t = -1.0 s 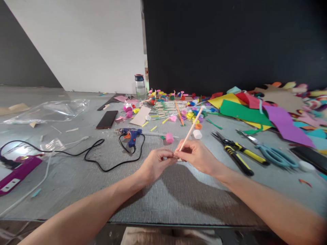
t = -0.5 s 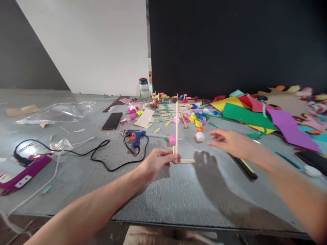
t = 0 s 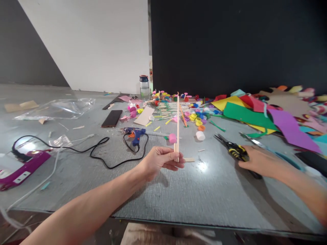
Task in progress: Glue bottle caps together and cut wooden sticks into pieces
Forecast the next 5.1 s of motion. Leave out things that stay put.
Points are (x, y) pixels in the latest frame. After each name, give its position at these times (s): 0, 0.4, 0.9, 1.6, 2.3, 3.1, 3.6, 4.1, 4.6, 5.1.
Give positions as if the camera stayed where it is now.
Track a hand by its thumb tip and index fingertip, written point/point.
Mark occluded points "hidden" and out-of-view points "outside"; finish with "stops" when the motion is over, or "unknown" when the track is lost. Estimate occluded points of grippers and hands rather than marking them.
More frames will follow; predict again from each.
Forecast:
bunch of wooden sticks: (178, 131) (187, 132) (192, 137) (192, 140) (191, 141) (189, 140) (190, 144) (201, 138) (204, 135) (201, 136)
yellow and black pliers: (243, 150) (243, 148) (205, 159) (204, 161) (202, 161) (202, 160) (205, 162) (218, 167) (212, 165) (211, 164)
left hand: (183, 153)/(183, 158) (187, 159)/(186, 163) (190, 165)/(188, 170) (189, 167)/(188, 171) (190, 166)/(187, 172) (190, 165)/(186, 171) (191, 167)/(187, 174) (191, 164)/(194, 174) (192, 163)/(193, 172) (191, 161)/(192, 170)

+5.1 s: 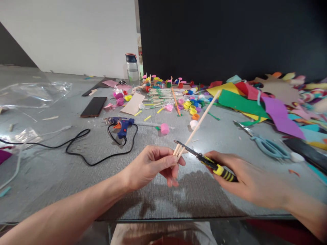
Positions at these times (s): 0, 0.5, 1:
bunch of wooden sticks: (197, 127) (198, 117) (201, 133)
yellow and black pliers: (208, 163) (221, 152) (220, 145)
left hand: (184, 158)/(185, 167) (180, 153)/(181, 161) (176, 155)/(174, 167)
right hand: (214, 175)/(203, 163) (219, 165)/(213, 148) (217, 149)/(212, 145)

